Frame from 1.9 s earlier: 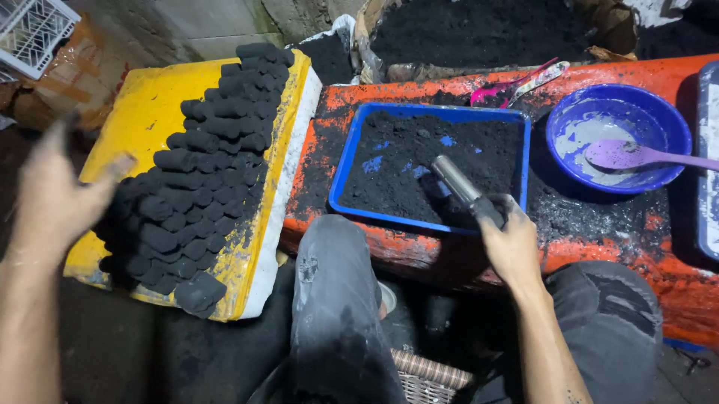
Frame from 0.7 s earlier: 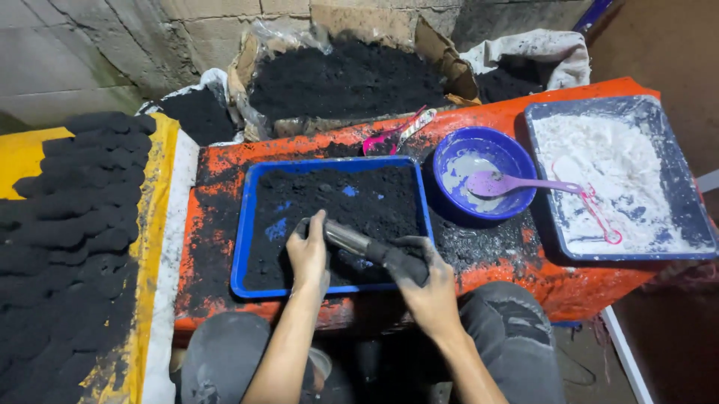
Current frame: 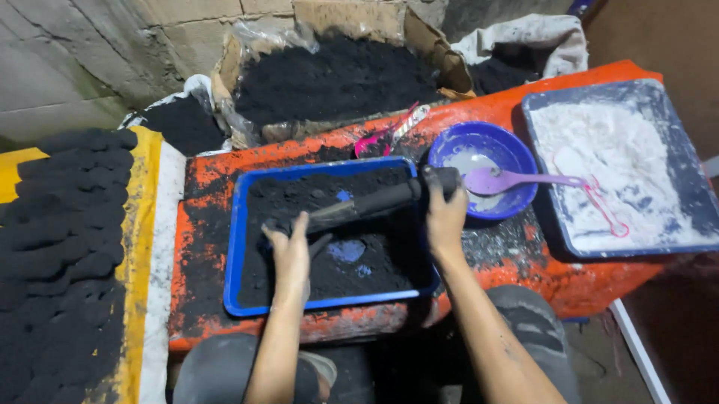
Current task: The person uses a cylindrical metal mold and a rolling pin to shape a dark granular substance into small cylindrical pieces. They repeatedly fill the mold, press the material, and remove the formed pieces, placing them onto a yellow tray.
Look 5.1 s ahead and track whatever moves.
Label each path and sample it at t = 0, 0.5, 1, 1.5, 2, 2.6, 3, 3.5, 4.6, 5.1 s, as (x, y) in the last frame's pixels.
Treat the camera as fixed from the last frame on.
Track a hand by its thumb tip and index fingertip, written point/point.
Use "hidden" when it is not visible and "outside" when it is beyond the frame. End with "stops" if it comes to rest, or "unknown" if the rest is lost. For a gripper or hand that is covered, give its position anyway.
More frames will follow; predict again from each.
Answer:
cylindrical metal mold: (329, 217) (343, 200) (329, 216) (302, 204) (315, 203) (348, 206) (284, 221) (255, 210) (274, 210) (290, 213)
dark rolling pin plunger: (399, 195) (422, 178) (406, 187) (396, 188) (387, 190) (357, 201) stops
left hand: (315, 204)/(278, 212) (337, 217)/(317, 214) (304, 207)/(314, 214) (269, 203)/(282, 211) (300, 203)/(298, 210) (331, 212)/(332, 211) (301, 235)/(285, 203) (281, 206)/(271, 210) (299, 207)/(286, 211) (318, 217)/(303, 214)
right hand: (431, 172)/(428, 172) (452, 157)/(446, 168) (439, 165)/(437, 175) (435, 173)/(430, 160) (398, 202)/(414, 166) (356, 210)/(363, 192) (296, 232)/(297, 207) (336, 283)/(332, 265) (352, 279)/(345, 241) (347, 286)/(340, 269)

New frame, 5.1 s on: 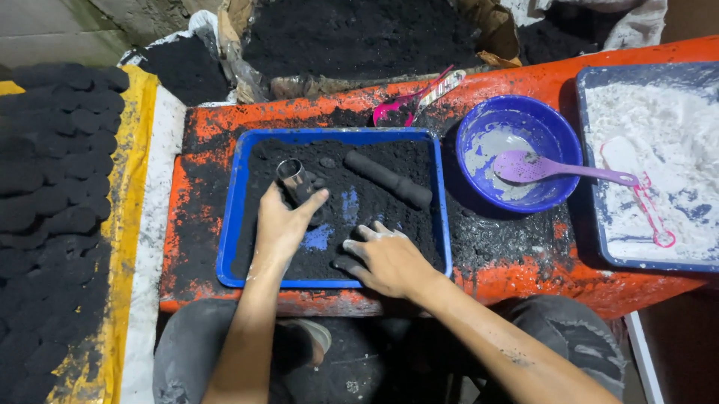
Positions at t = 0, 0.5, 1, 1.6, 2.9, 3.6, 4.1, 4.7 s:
cylindrical metal mold: (295, 183) (318, 198) (354, 208) (346, 211) (319, 201) (356, 217) (355, 221) (325, 202)
left hand: (326, 191)/(309, 185) (343, 212)/(323, 188) (368, 221)/(350, 194) (357, 226)/(350, 203) (340, 213)/(326, 207) (365, 231)/(348, 206) (357, 232)/(351, 218) (342, 216)/(325, 208)
right hand: (351, 270)/(344, 249) (379, 164)/(379, 168) (371, 126)/(364, 151) (340, 150)/(333, 178) (372, 276)/(374, 264) (365, 144)/(363, 142) (355, 157)/(349, 163) (395, 257)/(395, 230)

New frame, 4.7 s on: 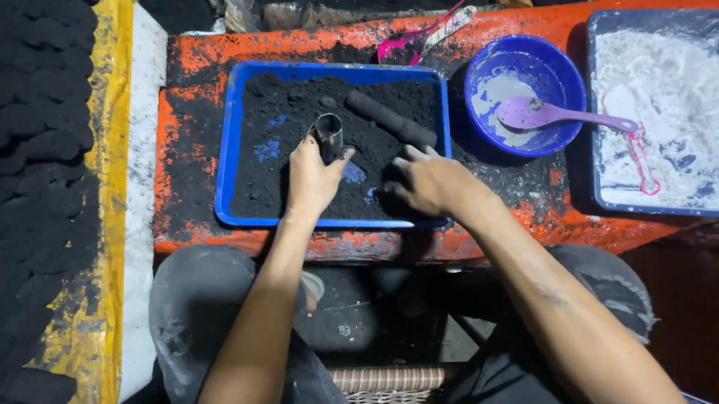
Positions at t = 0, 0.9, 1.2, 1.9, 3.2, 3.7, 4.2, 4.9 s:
cylindrical metal mold: (329, 137) (339, 141) (360, 149) (359, 155) (326, 131) (367, 151) (361, 146) (332, 138)
left hand: (347, 152)/(329, 144) (354, 152)/(339, 142) (372, 160)/(355, 143) (365, 166)/(355, 146) (343, 141)/(331, 137) (372, 162)/(363, 145) (364, 165)/(364, 149) (351, 147)/(337, 141)
right hand: (402, 193)/(400, 168) (382, 179)/(388, 177) (387, 96)/(382, 102) (396, 66)/(370, 86) (385, 202)/(384, 190) (390, 68)/(390, 64) (384, 80)/(368, 81) (376, 209)/(375, 177)

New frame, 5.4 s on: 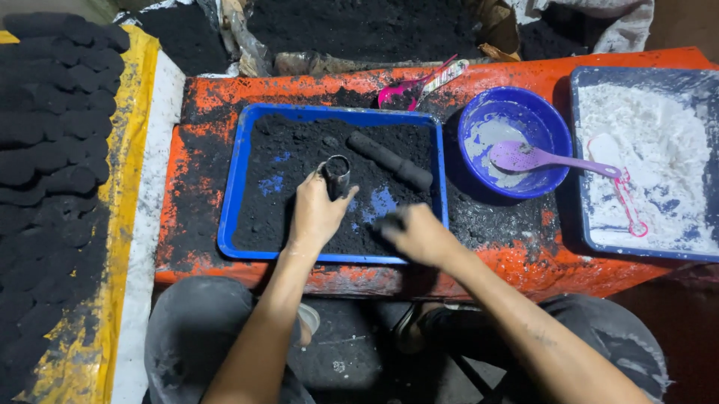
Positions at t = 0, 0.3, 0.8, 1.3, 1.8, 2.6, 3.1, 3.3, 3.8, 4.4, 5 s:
cylindrical metal mold: (336, 177) (361, 188) (357, 186) (359, 187) (360, 188) (356, 184) (361, 185) (365, 189) (362, 193) stops
dark rolling pin plunger: (390, 160) (390, 160) (390, 160) (390, 160) (390, 160) (390, 160) (387, 157) (387, 160) (391, 151) (375, 168) (373, 178)
left hand: (354, 189)/(340, 176) (371, 202)/(351, 178) (361, 193)/(352, 188) (354, 209)/(348, 182) (356, 205)/(351, 179) (356, 203)/(349, 182) (366, 201)/(351, 180) (364, 203)/(355, 184) (364, 201)/(359, 195) (369, 212)/(355, 192) (369, 212)/(360, 188)
right hand: (380, 231)/(381, 229) (402, 120)/(386, 119) (374, 124)/(360, 124) (357, 198)/(359, 190) (350, 207)/(375, 204) (338, 188)/(353, 165) (422, 198)/(415, 154) (403, 201)/(411, 158) (404, 164)/(418, 141) (359, 177)/(393, 168) (376, 184)/(390, 174)

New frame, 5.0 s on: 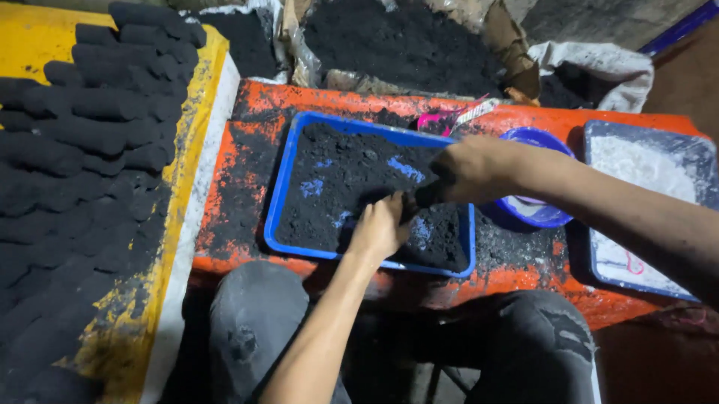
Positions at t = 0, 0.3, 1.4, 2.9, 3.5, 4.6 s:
cylindrical metal mold: (407, 208) (399, 211) (393, 207) (382, 213) (382, 213) (392, 219)
dark rolling pin plunger: (433, 191) (412, 197) (403, 194) (452, 270) (457, 269) (460, 269)
left hand: (408, 223)/(399, 201) (409, 218)/(398, 204) (412, 214)/(401, 209) (391, 185)/(381, 196) (391, 187)/(382, 199) (406, 193)/(396, 205)
right hand: (439, 196)/(449, 189) (420, 209)/(419, 184) (410, 187)/(408, 182) (422, 269)/(442, 246) (436, 268)/(447, 238) (430, 260)/(444, 230)

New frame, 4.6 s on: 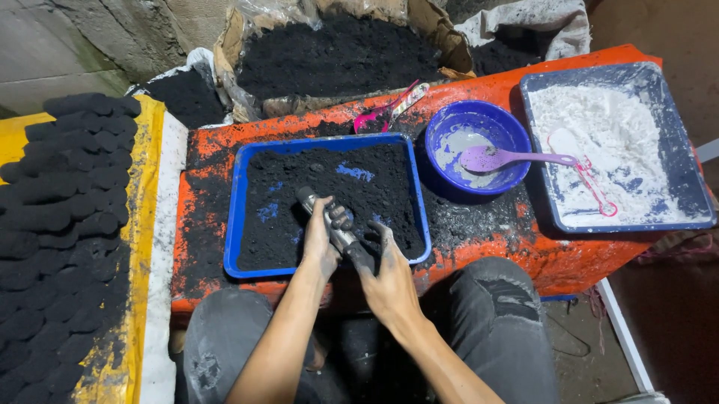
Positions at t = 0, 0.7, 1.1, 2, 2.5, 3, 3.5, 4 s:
cylindrical metal mold: (329, 223) (339, 218) (341, 220) (339, 219) (340, 219) (342, 219) (342, 218) (337, 207)
dark rolling pin plunger: (361, 257) (358, 250) (328, 279) (272, 246) (271, 247) (272, 247) (273, 248) (275, 239)
molded black cylindrical briquette: (304, 194) (316, 186) (351, 176) (370, 201) (371, 199) (371, 201) (373, 198) (381, 179)
left hand: (336, 197)/(330, 209) (349, 201)/(344, 212) (368, 211)/(359, 224) (343, 233)/(341, 206) (345, 232)/(343, 205) (347, 230)/(343, 204) (346, 231)/(343, 205) (355, 218)/(339, 174)
right hand: (355, 254)/(368, 222) (353, 246)/(364, 219) (402, 187)/(395, 181) (360, 212)/(355, 205) (364, 208)/(356, 202) (363, 208)/(357, 201) (364, 207)/(358, 200) (376, 181)/(372, 171)

